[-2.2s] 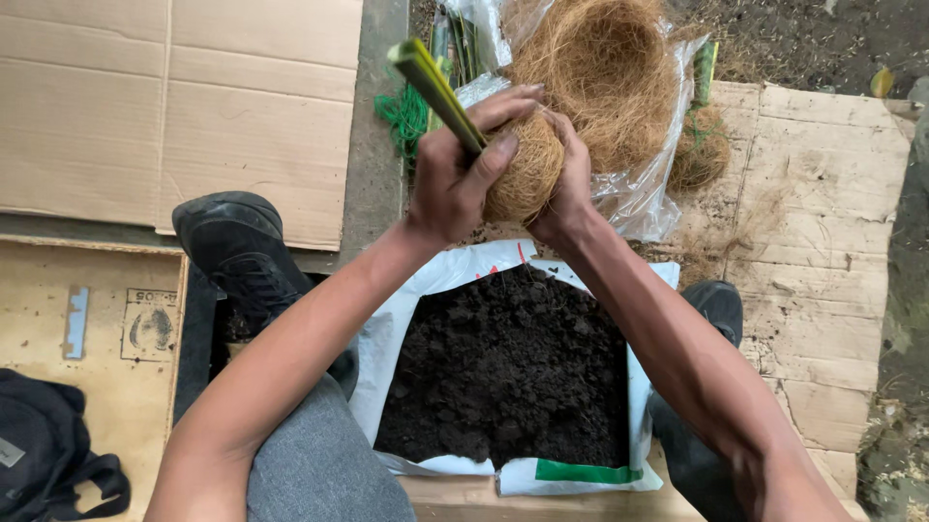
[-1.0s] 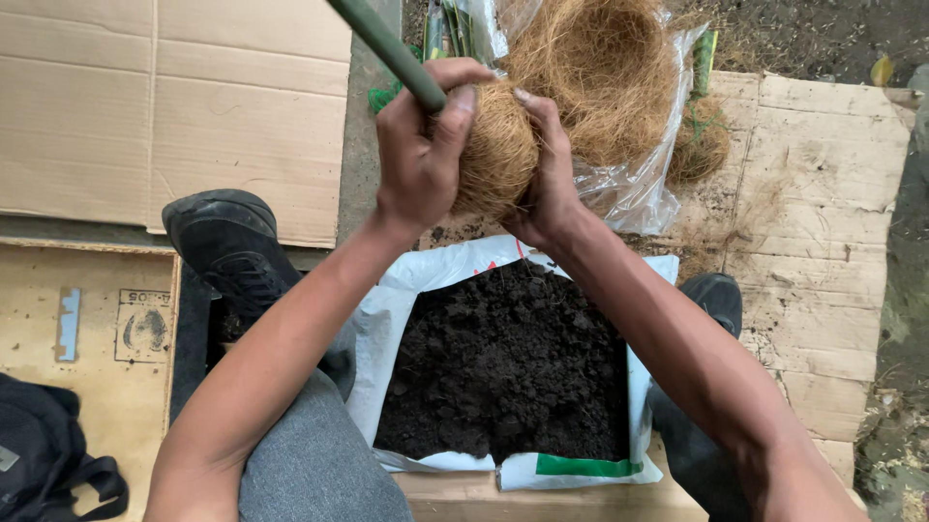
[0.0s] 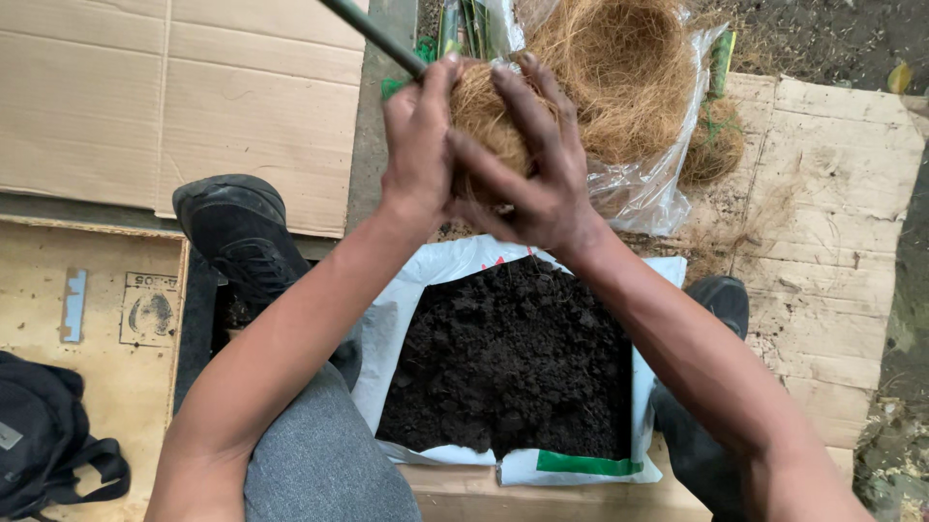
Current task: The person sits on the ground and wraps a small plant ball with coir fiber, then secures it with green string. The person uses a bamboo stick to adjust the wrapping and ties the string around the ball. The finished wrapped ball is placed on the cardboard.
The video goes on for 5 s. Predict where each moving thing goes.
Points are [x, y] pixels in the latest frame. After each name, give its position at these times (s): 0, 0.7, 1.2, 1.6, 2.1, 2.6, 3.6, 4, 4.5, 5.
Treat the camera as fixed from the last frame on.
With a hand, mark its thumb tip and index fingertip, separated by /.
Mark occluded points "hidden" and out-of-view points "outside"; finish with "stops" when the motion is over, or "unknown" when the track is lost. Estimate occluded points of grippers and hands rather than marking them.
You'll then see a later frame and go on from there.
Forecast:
coir-wrapped plant ball with green leaf: [491, 128] [506, 134] [532, 176] [544, 206] [514, 230] [433, 143] [377, 158] stops
length of green string: hidden hidden hidden hidden hidden hidden hidden hidden [419, 94] [443, 48]
left hand: [444, 52]/[473, 72] [466, 81]/[487, 59] [512, 121]/[533, 128] [558, 163]/[565, 173] [536, 196]/[550, 207] [401, 83]/[422, 96] [357, 141]/[353, 157] [375, 134]/[360, 100] [410, 121]/[405, 114] [440, 83]/[423, 24]
right hand: [448, 208]/[462, 138] [572, 102]/[539, 79] [532, 104]/[492, 125] [500, 135]/[482, 137] [483, 149]/[460, 154] [468, 123]/[473, 101] [400, 136]/[421, 148] [413, 136]/[424, 131] [436, 122]/[435, 108] [465, 43]/[462, 38]

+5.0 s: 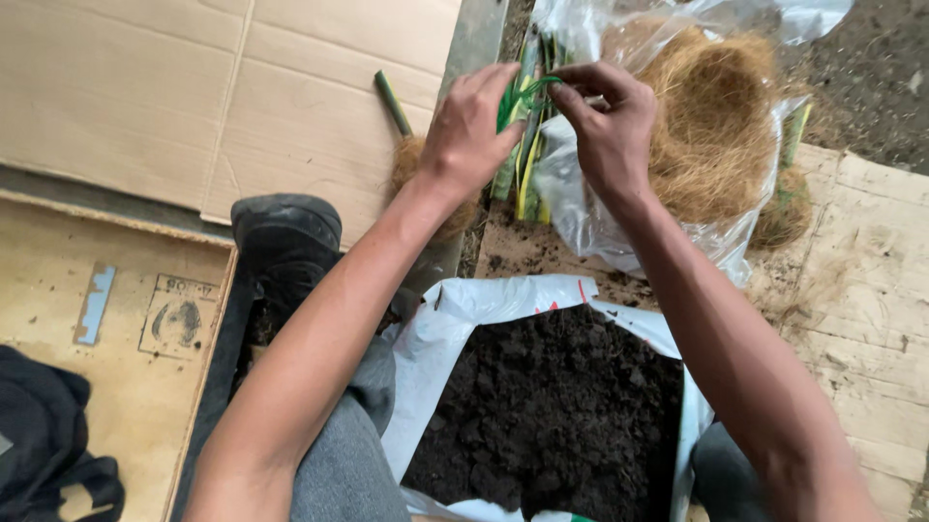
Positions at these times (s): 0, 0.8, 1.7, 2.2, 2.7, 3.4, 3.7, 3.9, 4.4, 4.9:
length of green string: [531, 88] [599, 97] [638, 144] [610, 200] [587, 218] [627, 239] [601, 223] [597, 234] [591, 233] [563, 243]
left hand: [520, 122]/[515, 62] [566, 109]/[566, 123] [337, 93]/[350, 107] [291, 82]/[315, 90] [515, 178]/[505, 185] [527, 218]/[522, 226] [434, 123]/[438, 134] [363, 101]/[371, 115] [430, 115]/[437, 127] [560, 231]/[552, 224]
right hand: [557, 87]/[554, 82] [634, 103]/[631, 101] [802, 186]/[788, 182] [820, 268]/[810, 261] [603, 242]/[621, 234] [689, 248]/[681, 255] [751, 278]/[747, 279] [762, 297]/[765, 292] [685, 255]/[664, 252] [579, 237]/[590, 237]

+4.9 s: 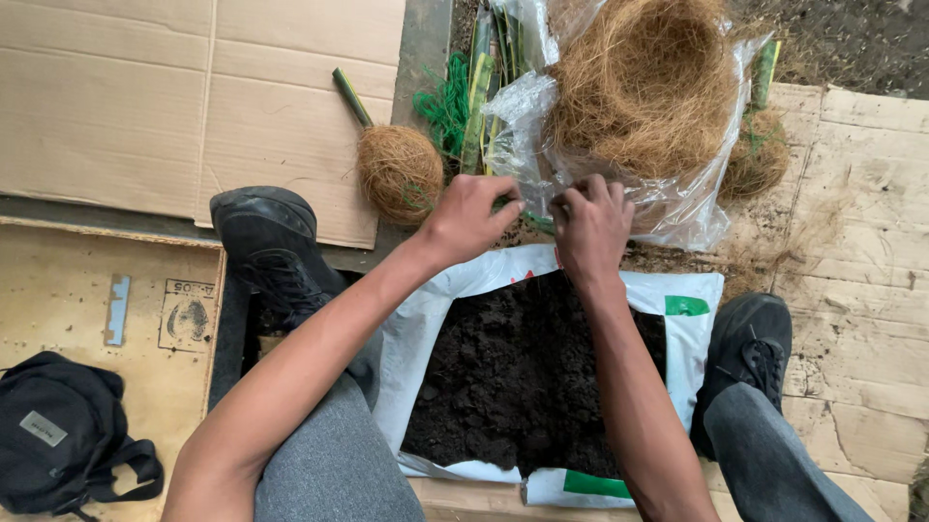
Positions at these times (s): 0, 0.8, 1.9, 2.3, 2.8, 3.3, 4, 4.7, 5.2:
coir-wrapped plant ball with green leaf: [401, 173] [401, 173] [401, 173] [401, 173] [401, 173] [401, 173] [401, 173] [409, 175] [430, 200]
length of green string: [531, 216] [546, 221] [537, 171] [575, 196] [631, 254] [604, 233] [570, 228] [605, 238] [614, 242]
left hand: [519, 203]/[513, 198] [515, 225]/[514, 227] [286, 103]/[298, 112] [290, 98]/[302, 109] [628, 254]/[623, 266] [437, 139]/[443, 148] [387, 125]/[390, 132] [382, 140]/[373, 144] [418, 165]/[411, 160]
right hand: [552, 208]/[563, 207] [584, 207]/[585, 210] [749, 258]/[791, 232] [772, 284]/[826, 285] [680, 249]/[693, 220] [621, 247]/[626, 244] [420, 130]/[423, 125] [402, 131]/[414, 128] [456, 174]/[462, 174]

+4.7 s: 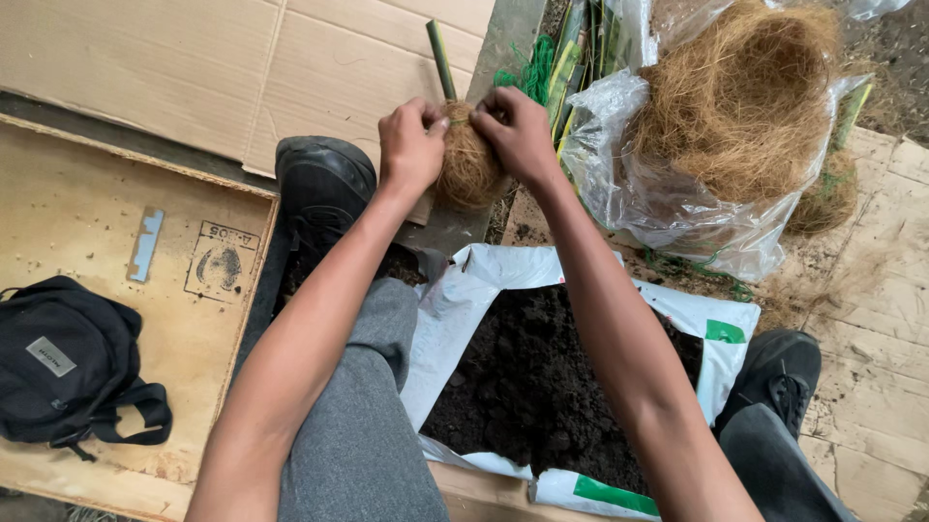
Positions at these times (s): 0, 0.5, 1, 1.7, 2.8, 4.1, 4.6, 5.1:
coir-wrapped plant ball with green leaf: [467, 160] [486, 190] [511, 215] [501, 213] [491, 219] [509, 201] stops
length of green string: [660, 260] [673, 266] [674, 264] [674, 269] [659, 253] [579, 147] [551, 151] [551, 176]
left hand: [450, 119]/[439, 121] [486, 152]/[478, 145] [534, 216]/[502, 168] [522, 195]/[517, 176] [525, 184]/[512, 198] [516, 157]/[529, 170] [514, 155]/[533, 165] [523, 156]/[529, 163]
right hand: [475, 114]/[486, 112] [521, 168]/[527, 169] [560, 211]/[555, 192] [544, 200]/[540, 191] [653, 190]/[660, 159] [604, 122]/[619, 139] [567, 146]/[580, 153] [562, 182]/[567, 162]

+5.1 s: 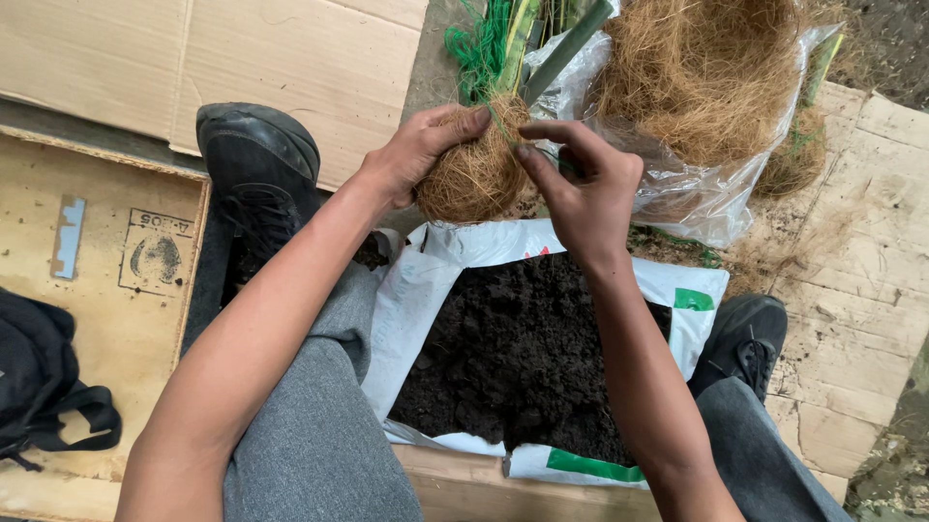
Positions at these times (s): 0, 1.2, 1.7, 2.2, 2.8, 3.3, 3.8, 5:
coir-wrapped plant ball with green leaf: [472, 168] [471, 177] [460, 233] [455, 179] [430, 171] [421, 175] [449, 162] [471, 178]
length of green string: [511, 142] [541, 166] [522, 190] [588, 138] [597, 103] [583, 144] [496, 182] [563, 154]
left hand: [479, 120]/[488, 127] [481, 133]/[484, 142] [509, 222]/[502, 184] [485, 149]/[477, 142] [456, 129]/[447, 127] [445, 130]/[440, 134] [472, 127]/[452, 116] [465, 112]/[479, 128]
right hand: [523, 149]/[528, 126] [580, 174]/[578, 168] [537, 174]/[541, 168] [529, 193]/[536, 191] [584, 201]/[573, 181] [584, 193]/[590, 179] [489, 226]/[500, 220] [624, 166]/[628, 169]

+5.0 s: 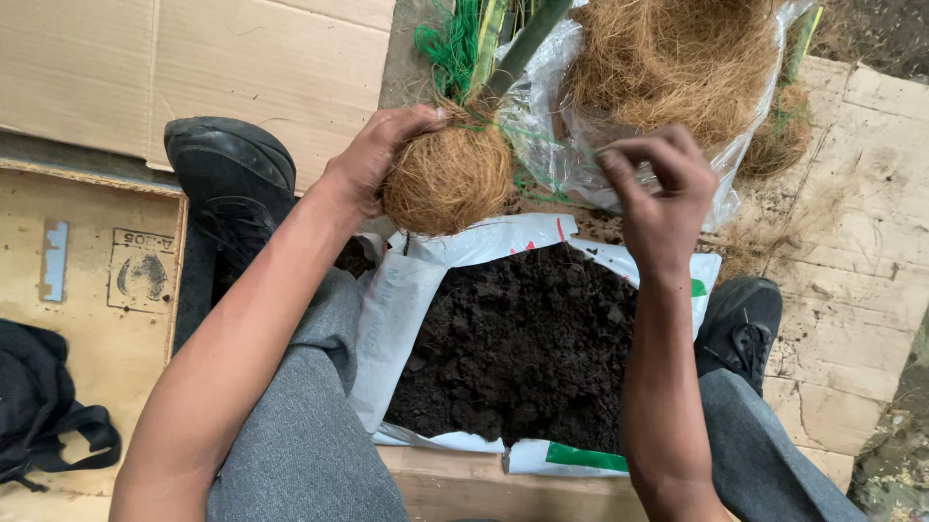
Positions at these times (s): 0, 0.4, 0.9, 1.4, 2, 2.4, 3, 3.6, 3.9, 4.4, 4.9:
coir-wrapped plant ball with green leaf: [447, 175] [453, 180] [499, 192] [494, 188] [461, 168] [485, 206] [460, 141] [482, 143] [465, 118] [475, 126] [469, 129]
length of green string: [540, 145] [531, 167] [510, 145] [524, 137] [559, 140] [567, 125] [581, 176] [583, 177] [477, 219] [486, 241] [455, 249]
left hand: [435, 108]/[453, 123] [441, 118]/[465, 130] [465, 139]/[450, 110] [493, 110]/[503, 124] [431, 109]/[460, 85] [469, 136]/[486, 152] [398, 83]/[471, 85] [413, 91]/[445, 95] [394, 76]/[453, 66] [391, 75]/[465, 67] [408, 84]/[437, 49]
right hand: [603, 153]/[608, 155] [545, 143]/[569, 130] [537, 164]/[496, 150] [548, 146]/[535, 138] [618, 162]/[614, 173] [711, 42]/[684, 67] [503, 146]/[511, 123] [496, 163]/[511, 165] [471, 227]/[474, 226] [438, 268]/[449, 273] [449, 289]/[457, 281]

